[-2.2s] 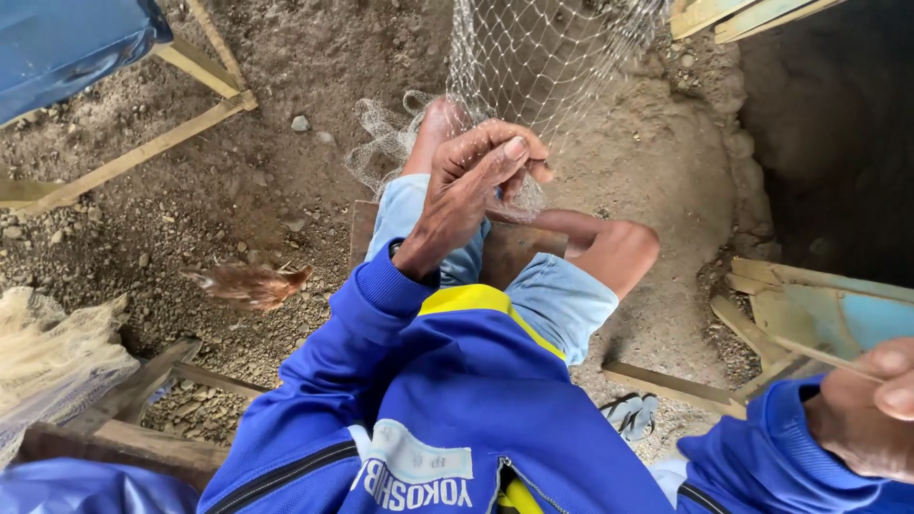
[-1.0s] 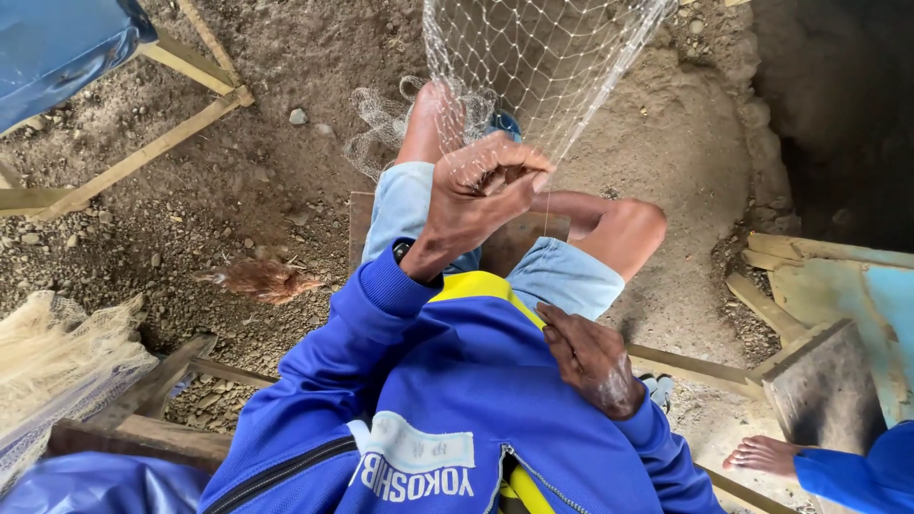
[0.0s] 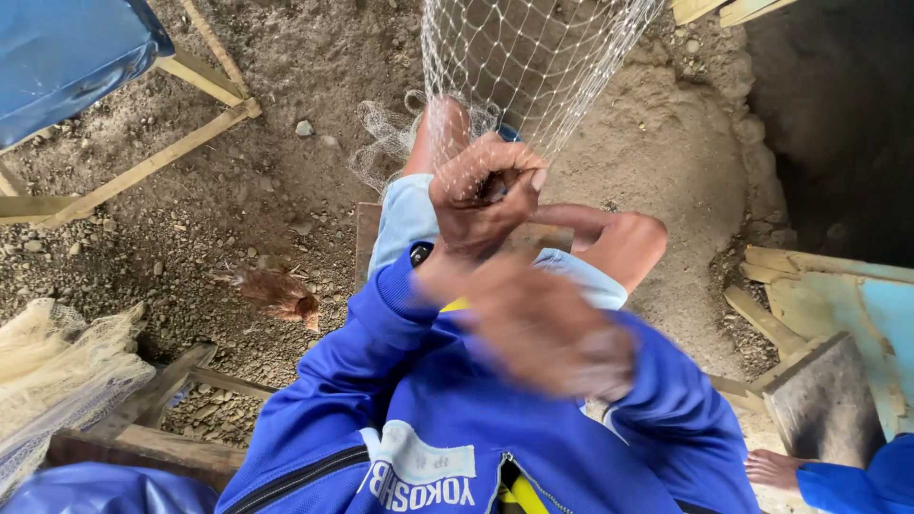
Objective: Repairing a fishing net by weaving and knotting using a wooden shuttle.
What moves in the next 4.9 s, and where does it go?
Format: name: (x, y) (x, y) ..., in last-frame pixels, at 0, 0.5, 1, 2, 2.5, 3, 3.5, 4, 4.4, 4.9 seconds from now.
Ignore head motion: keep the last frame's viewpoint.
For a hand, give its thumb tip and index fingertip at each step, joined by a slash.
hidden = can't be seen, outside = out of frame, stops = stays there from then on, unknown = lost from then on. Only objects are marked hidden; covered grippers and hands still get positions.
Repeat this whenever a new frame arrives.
white fishing net: (520, 79) (531, 66) (526, 67) (538, 70) (543, 87) (551, 109) (543, 111) (533, 103) (526, 97) (527, 95)
wooden netting shuttle: (518, 269) (592, 159) (582, 156) (538, 284) (525, 322) (505, 311) (515, 313) (615, 295) (589, 339) (398, 355)
left hand: (527, 168)/(540, 183) (558, 163)/(555, 160) (552, 162)/(550, 153) (571, 158)/(568, 151) (553, 169)/(553, 163) (560, 189)/(560, 184) (553, 185)/(553, 180) (546, 174)/(548, 169) (544, 180)/(544, 165) (544, 185)/(540, 178)
right hand: (497, 280)/(496, 227) (590, 158)/(595, 152) (590, 155)/(592, 147) (491, 335)/(480, 325) (519, 301)/(509, 292) (498, 293)/(485, 289) (509, 295)/(497, 292) (616, 301)/(609, 290) (594, 345)/(581, 323) (423, 371)/(394, 333)

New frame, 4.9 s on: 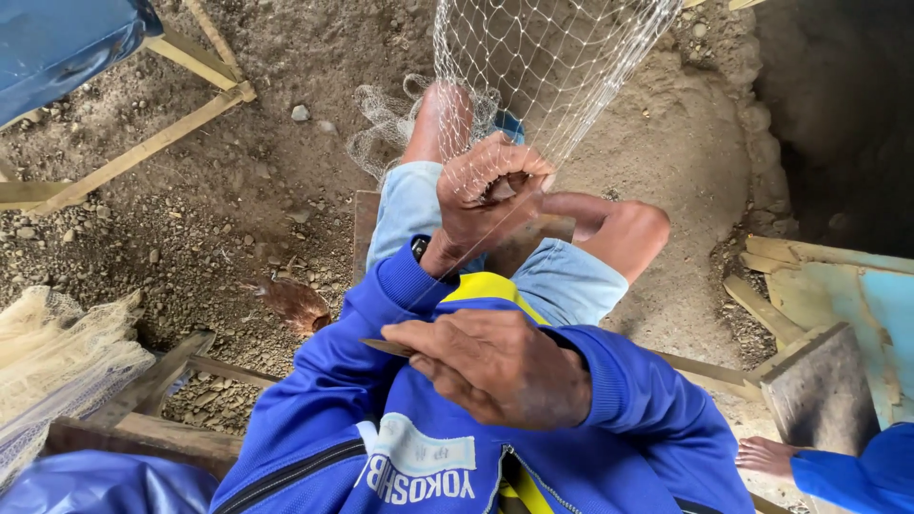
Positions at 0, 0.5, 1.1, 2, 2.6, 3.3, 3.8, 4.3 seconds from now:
white fishing net: (531, 79) (532, 65) (532, 69) (535, 58) (507, 55) (536, 71) stops
wooden netting shuttle: (397, 350) (500, 253) (630, 130) (512, 390) (576, 186) (553, 183) (575, 298) (600, 428)
left hand: (548, 174)/(544, 166) (555, 163)/(545, 163) (555, 167)/(549, 165) (562, 146)/(558, 144) (518, 118)/(538, 113) (552, 156)/(560, 143) (543, 164)/(546, 151) (571, 163)/(558, 142)
right hand: (423, 365)/(393, 328) (631, 133)/(631, 126) (599, 136)/(595, 128) (518, 355)/(503, 347) (582, 192)/(583, 180) (563, 162)/(570, 157) unknown

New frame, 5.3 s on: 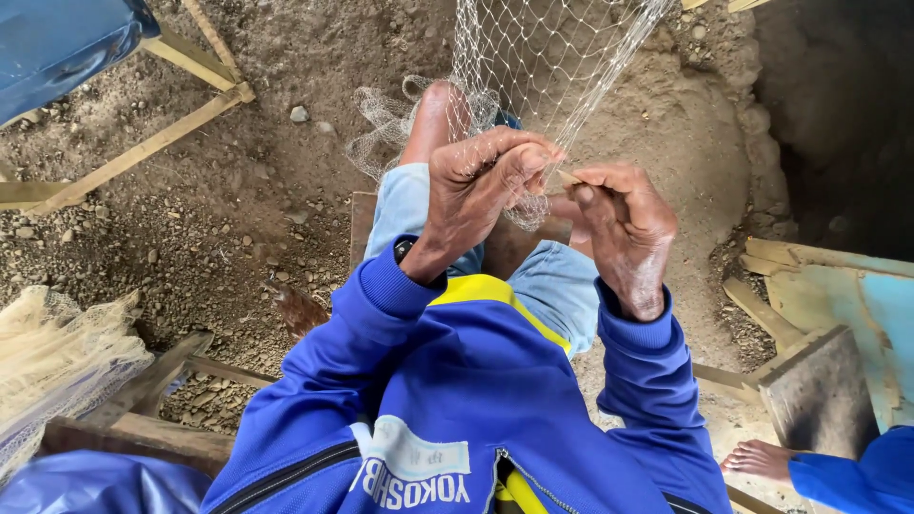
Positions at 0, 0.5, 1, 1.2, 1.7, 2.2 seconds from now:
white fishing net: (537, 74) (536, 67) (541, 70) (554, 73) (560, 73) (534, 74)
wooden netting shuttle: (574, 180) (835, 198) (800, 374) hidden hidden hidden
left hand: (540, 154)/(553, 146) (546, 166)/(550, 142) (536, 175)/(537, 164) (558, 190)/(555, 177) (580, 191)/(568, 183) (541, 167)/(552, 159)
right hand: (574, 187)/(573, 175) (768, 205)/(777, 199) (885, 374)/(870, 376) (711, 345)/(688, 372) (625, 382)/(589, 349) (524, 298)/(505, 265)

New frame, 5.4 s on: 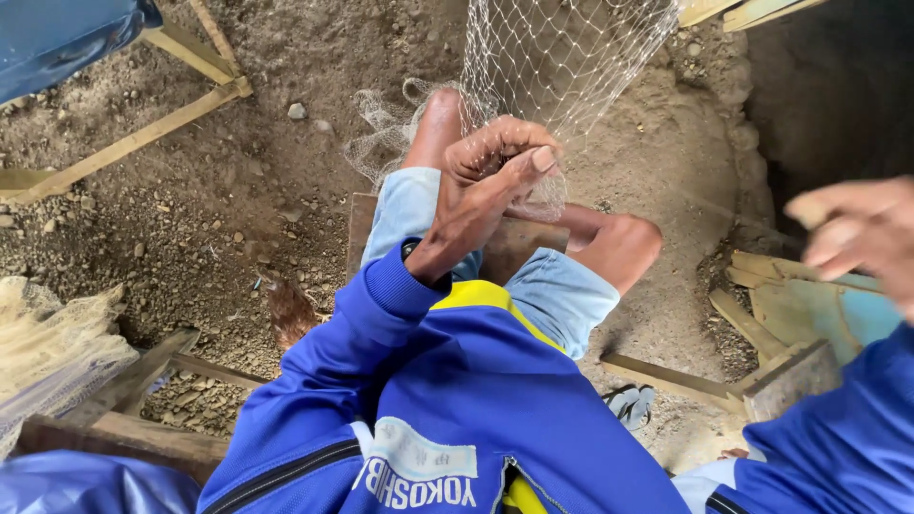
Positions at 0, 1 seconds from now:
white fishing net: (548, 69) (566, 73)
left hand: (550, 158)/(552, 148) (547, 165)/(563, 174)
right hand: (841, 243)/(798, 208) (610, 189)/(597, 185)

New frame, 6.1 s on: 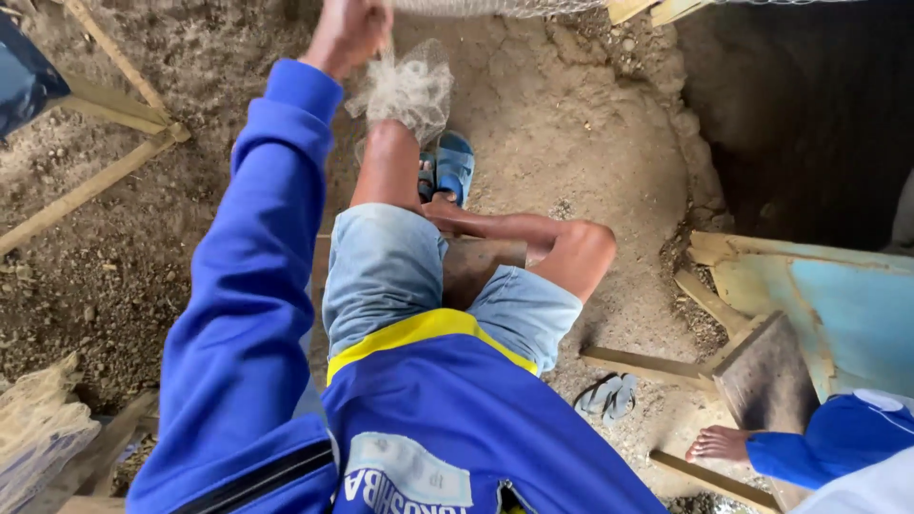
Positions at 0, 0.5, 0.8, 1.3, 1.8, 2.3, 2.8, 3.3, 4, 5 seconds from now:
white fishing net: (411, 71) (562, 113) (641, 47) (689, 104) (618, 93) (468, 32) (442, 54) (436, 65) (428, 46) (448, 91)
wooden netting shuttle: hidden hidden hidden hidden (651, 179) (570, 219) (559, 232) hidden hidden hidden
left hand: (377, 5)/(387, 30) (391, 72)/(394, 72) outside (570, 64)/(602, 91) outside (471, 71)/(504, 70) (436, 99)/(469, 98) (448, 129)/(477, 129) (435, 118)/(456, 105) (450, 156)/(467, 156)

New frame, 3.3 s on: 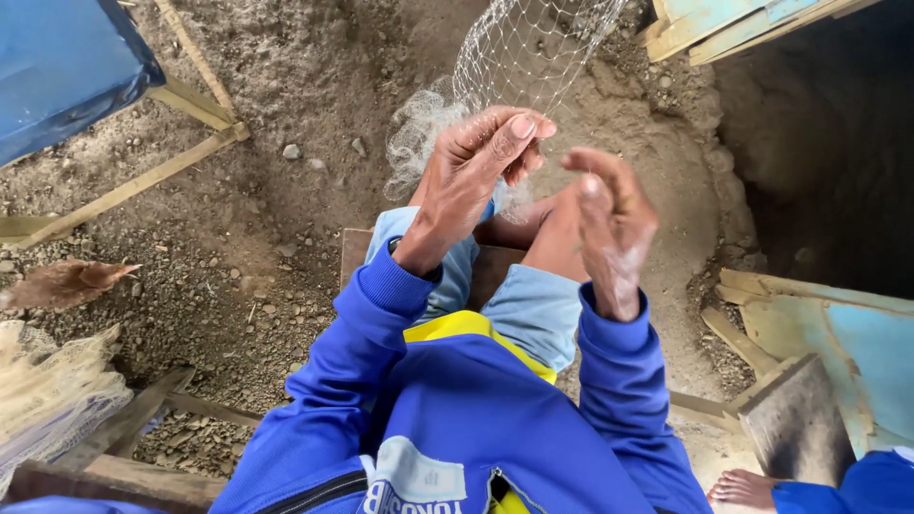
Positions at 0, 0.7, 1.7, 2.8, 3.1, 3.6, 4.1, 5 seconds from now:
white fishing net: (521, 69) (512, 54) (526, 93) (529, 126) (523, 121) (522, 107) (467, 71) (485, 75)
wooden netting shuttle: hidden hidden hidden (681, 280) (737, 283) (713, 292) (636, 222) (699, 99)
left hand: (525, 123)/(548, 127) (512, 116)/(530, 107) (520, 149)/(535, 152) (530, 196)/(551, 187) (527, 184)/(546, 174) (529, 166)/(536, 156) (481, 158)/(504, 141) (484, 164)/(506, 164)
right hand: (586, 175)/(573, 150) (537, 192)/(548, 195) (559, 223)/(563, 219) (681, 277)/(692, 266) (752, 281)/(754, 279) (711, 299)/(714, 285) (639, 213)/(643, 202) (646, 77)/(620, 91)

